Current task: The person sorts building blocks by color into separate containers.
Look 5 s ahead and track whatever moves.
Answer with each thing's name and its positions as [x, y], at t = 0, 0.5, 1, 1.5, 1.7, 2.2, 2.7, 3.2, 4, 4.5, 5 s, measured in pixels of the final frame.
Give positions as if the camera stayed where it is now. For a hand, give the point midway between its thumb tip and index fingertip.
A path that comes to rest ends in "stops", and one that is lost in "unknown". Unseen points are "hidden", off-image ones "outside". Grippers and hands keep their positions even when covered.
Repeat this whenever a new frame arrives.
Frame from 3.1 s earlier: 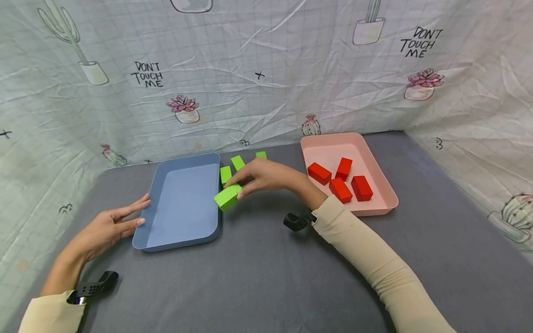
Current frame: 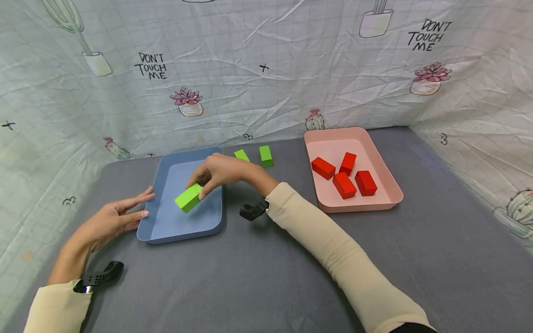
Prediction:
green rectangular block: [189, 197] [177, 198] [170, 204] [171, 206] [170, 207] [170, 214] [176, 218] stops
right hand: [191, 195] [178, 196] [172, 200] [172, 203] [171, 205] [169, 211] [174, 214] [176, 207] [209, 179] [225, 168] [231, 165]

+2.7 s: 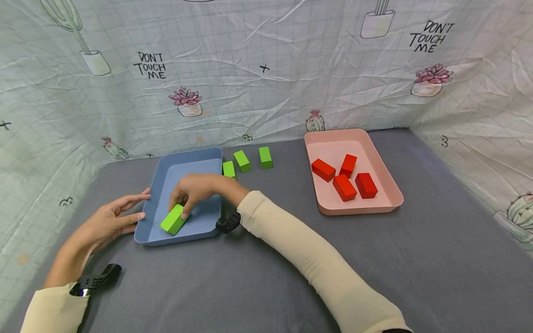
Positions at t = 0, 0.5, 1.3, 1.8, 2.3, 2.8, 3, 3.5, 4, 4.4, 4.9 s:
green rectangular block: [229, 169] [229, 169] [229, 169] [229, 169] [229, 169] [229, 169] [229, 169] [239, 182] [247, 183] [244, 183] [243, 186]
right hand: [172, 215] [174, 209] [208, 180] [224, 168] [230, 166] [227, 164] [227, 165] [232, 180] [240, 185] stops

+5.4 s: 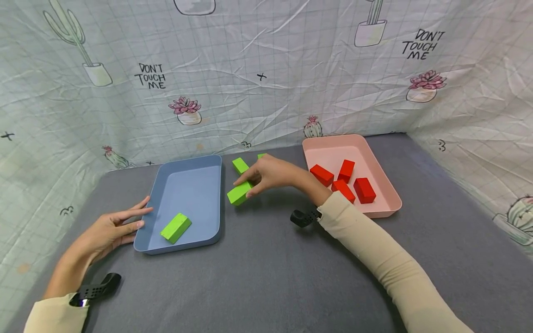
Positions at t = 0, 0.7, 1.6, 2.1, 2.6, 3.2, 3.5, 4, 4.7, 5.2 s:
green rectangular block: [240, 193] [238, 192] [225, 193] [220, 194] [217, 195] [211, 197] [209, 197] [209, 195] [206, 196] [200, 199]
right hand: [239, 193] [238, 192] [225, 193] [220, 195] [217, 195] [210, 197] [209, 197] [209, 196] [205, 197] [200, 199]

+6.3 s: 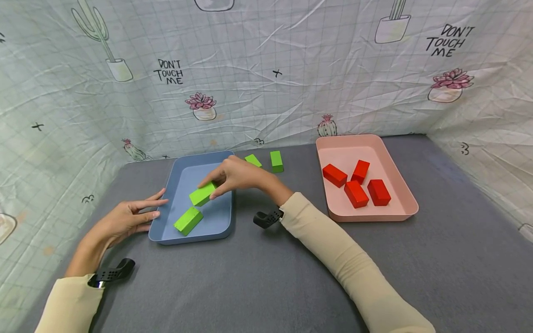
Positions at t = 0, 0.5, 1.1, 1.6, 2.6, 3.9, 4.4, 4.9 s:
right hand: [202, 194] [196, 195] [195, 193] [193, 191] [193, 188] [197, 191] [206, 183] [229, 171]

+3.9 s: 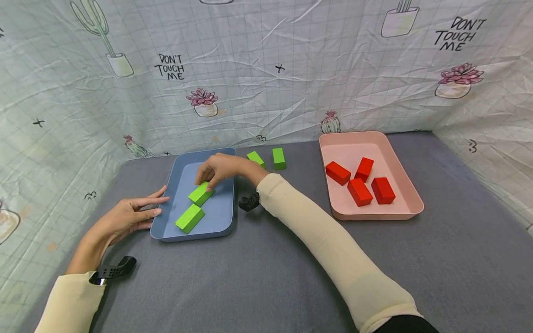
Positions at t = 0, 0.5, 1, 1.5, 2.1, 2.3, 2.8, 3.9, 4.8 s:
green rectangular block: [256, 159] [256, 159] [256, 159] [256, 159] [251, 162] [250, 162] [249, 168] [250, 169] [245, 168]
right hand: [198, 188] [207, 181] [231, 169] [252, 157] [254, 165] [250, 167] stops

